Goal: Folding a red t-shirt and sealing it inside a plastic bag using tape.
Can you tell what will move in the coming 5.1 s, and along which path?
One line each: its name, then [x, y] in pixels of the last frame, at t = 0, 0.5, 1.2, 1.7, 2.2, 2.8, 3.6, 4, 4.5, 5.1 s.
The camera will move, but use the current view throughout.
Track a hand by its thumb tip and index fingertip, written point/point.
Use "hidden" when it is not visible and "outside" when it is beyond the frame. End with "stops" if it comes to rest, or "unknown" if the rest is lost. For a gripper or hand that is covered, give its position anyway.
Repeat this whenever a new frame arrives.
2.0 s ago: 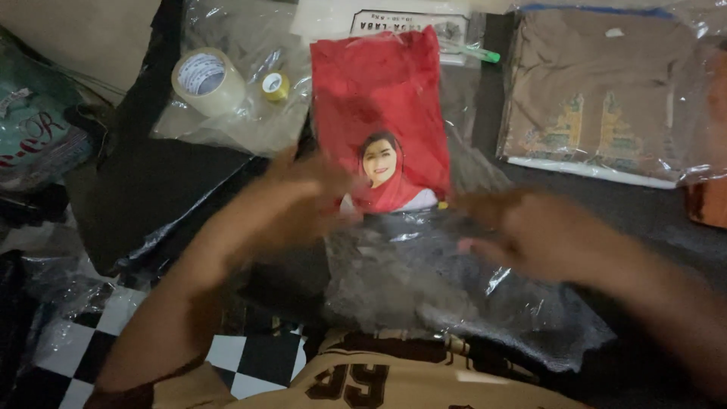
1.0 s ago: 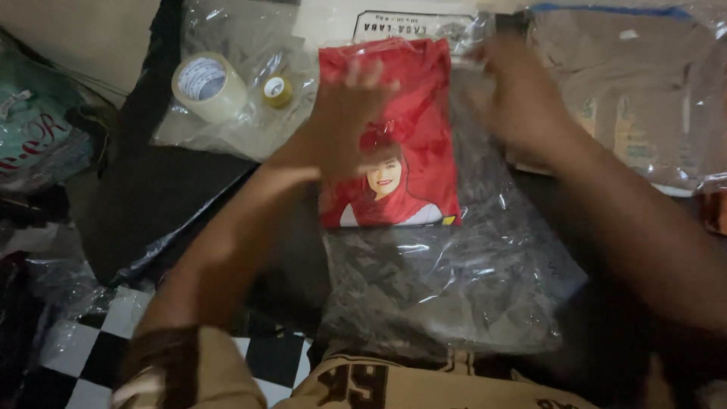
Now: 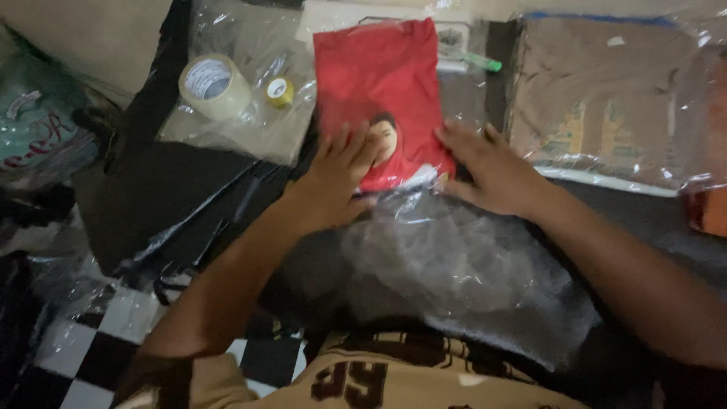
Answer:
left hand: [370, 206]/[377, 142] [374, 75]/[359, 40] [373, 79]/[359, 48] [373, 81]/[362, 51] [388, 94]/[374, 55] [377, 100]/[384, 61] [320, 212]/[311, 218] [335, 187]/[311, 199] [346, 179]/[304, 158] [337, 198]/[315, 152]
right hand: [442, 186]/[439, 131] [369, 89]/[378, 42] [370, 92]/[381, 61] [384, 75]/[393, 48] [404, 173]/[397, 127] [410, 172]/[405, 127] [512, 207]/[521, 205] [508, 186]/[514, 183] [490, 169]/[511, 134] [465, 177]/[465, 166]

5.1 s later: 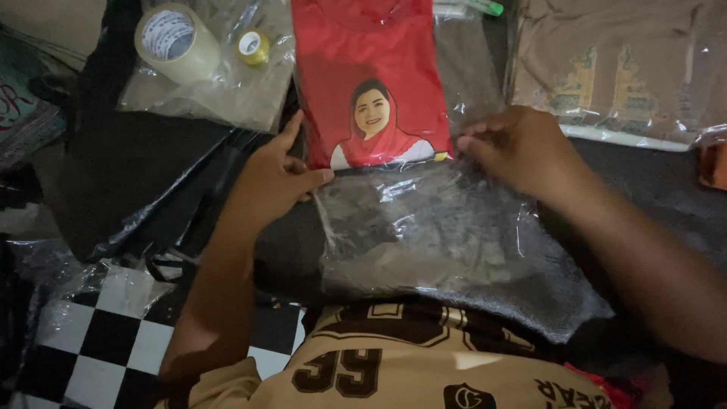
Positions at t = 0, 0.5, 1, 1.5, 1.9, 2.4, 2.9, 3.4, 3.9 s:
red t-shirt in clear plastic bag: [370, 82] [373, 84] [375, 85] [374, 87] [372, 80] [370, 78] [368, 69] [373, 51] [455, 138]
left hand: [325, 177]/[298, 125] [327, 177]/[289, 145] [322, 162]/[307, 151] [331, 181]/[293, 127] [335, 184]/[319, 126] [329, 180]/[322, 126] [325, 148]/[317, 109] [326, 91]/[325, 82] outside
right hand: [466, 148]/[465, 135] [472, 156]/[499, 117] [468, 148]/[479, 89] [461, 161]/[458, 137] [459, 161]/[450, 140] [445, 183]/[440, 130] [452, 149]/[440, 124] [481, 105]/[495, 84] [668, 45]/[690, 16]

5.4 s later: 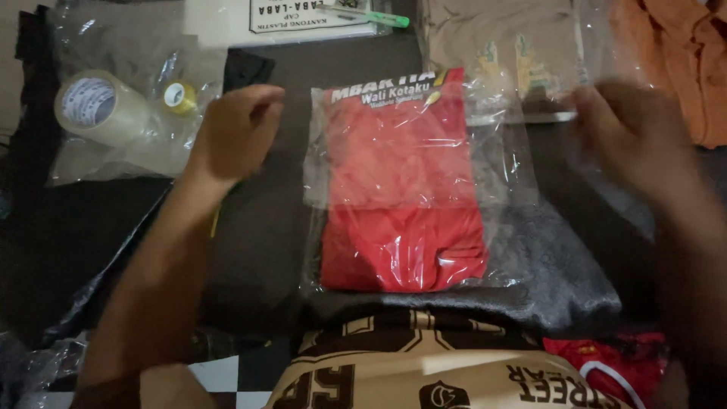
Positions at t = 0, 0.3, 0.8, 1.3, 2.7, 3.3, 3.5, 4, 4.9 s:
red t-shirt in clear plastic bag: [403, 184] [400, 185] [403, 181] [404, 162] stops
left hand: [275, 108]/[281, 98] [315, 102]/[321, 83] [315, 95]/[324, 78] [293, 73]/[296, 68] [416, 185]/[414, 89] [402, 207]/[405, 94] [401, 209]/[405, 98] [401, 208]/[405, 104] [398, 211]/[407, 109]
right hand: [582, 96]/[571, 110] [525, 95]/[512, 63] [515, 81]/[500, 56] [568, 47]/[565, 53] [428, 194]/[423, 82] [428, 215]/[424, 95] [427, 214]/[421, 97] [427, 214]/[420, 105] [426, 213]/[418, 109]

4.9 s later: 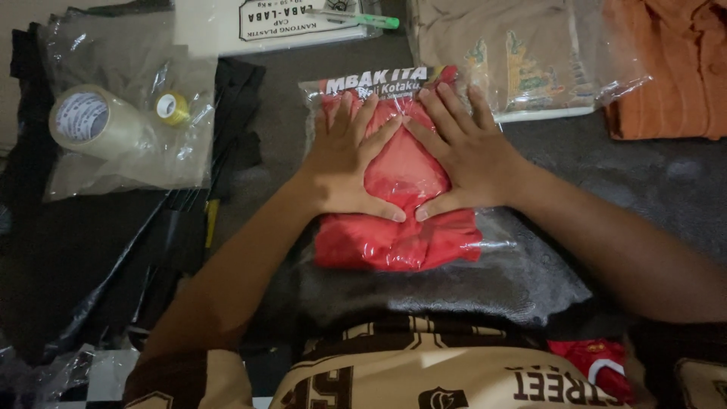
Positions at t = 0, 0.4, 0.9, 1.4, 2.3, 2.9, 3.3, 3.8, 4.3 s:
red t-shirt in clear plastic bag: [398, 173] [402, 175] [400, 175] [396, 177] [396, 182] [368, 149] [370, 149] [366, 151] [360, 155]
left hand: [395, 219]/[399, 119] [329, 154]/[395, 103] [392, 184]/[391, 130] [307, 105]/[291, 128] [332, 135]/[329, 157] [302, 109]/[270, 89] [341, 138]/[323, 136] [324, 158]/[299, 171] [176, 105]/[164, 110]
right hand: [422, 220]/[410, 118] [471, 163]/[438, 89] [461, 116]/[466, 109] [507, 81]/[523, 96] [491, 131]/[512, 161] [469, 110]/[470, 105] [440, 166]/[435, 148] [450, 170]/[438, 157] [443, 179]/[430, 150]

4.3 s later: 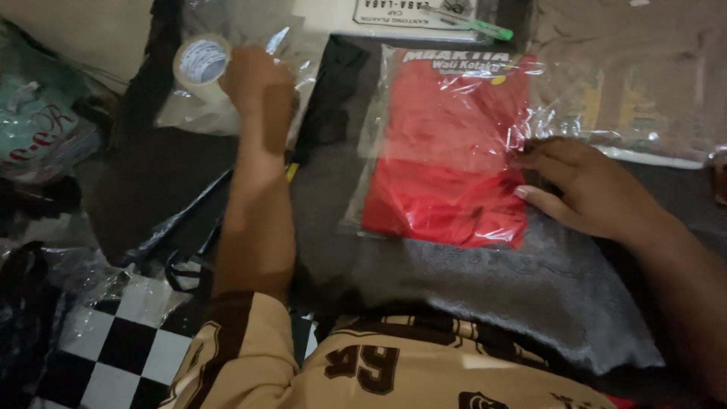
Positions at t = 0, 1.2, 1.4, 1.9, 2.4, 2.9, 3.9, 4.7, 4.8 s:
red t-shirt in clear plastic bag: [450, 150] [456, 148] [463, 147] stops
small yellow tape roll: hidden [508, 121] [516, 151] [517, 151] [522, 156] [519, 162] [525, 169] [523, 180] [523, 181]
left hand: [278, 66]/[266, 68] [486, 137]/[494, 127] [499, 165]/[499, 154] [503, 176]/[520, 124] [516, 168]/[524, 115] [506, 173]/[512, 156] [513, 183]/[517, 168] [500, 184]/[508, 174] [497, 186]/[512, 175]
right hand: [525, 194]/[519, 162] [517, 184]/[518, 155] [544, 174]/[566, 142] [526, 167]/[540, 133] [537, 169]/[559, 136] [533, 170]/[546, 148] [533, 178]/[538, 155] [535, 178]/[535, 166] [535, 181]/[535, 168]

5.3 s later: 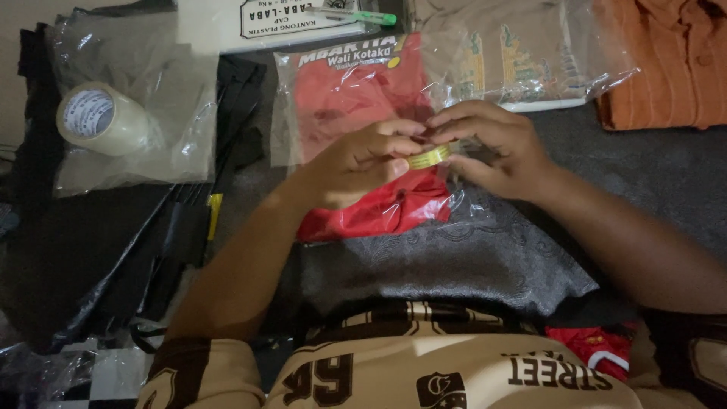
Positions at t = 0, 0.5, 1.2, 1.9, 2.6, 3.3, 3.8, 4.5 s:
small yellow tape roll: [427, 158] [420, 171] [429, 146] [431, 163] [436, 174] [429, 157] [428, 167] [426, 159]
left hand: [404, 170]/[423, 156] [410, 183]/[412, 176] [418, 162]/[422, 144] [421, 169]/[436, 140] [430, 174]/[445, 145] [420, 156]/[436, 135] [420, 161]/[439, 137] [419, 153]/[436, 137]
right hand: [445, 155]/[439, 139] [429, 174]/[424, 161] [445, 159]/[444, 129] [448, 175]/[450, 164] [446, 177]/[455, 169] [450, 170]/[449, 150] [443, 181]/[451, 162] [446, 167]/[449, 152]

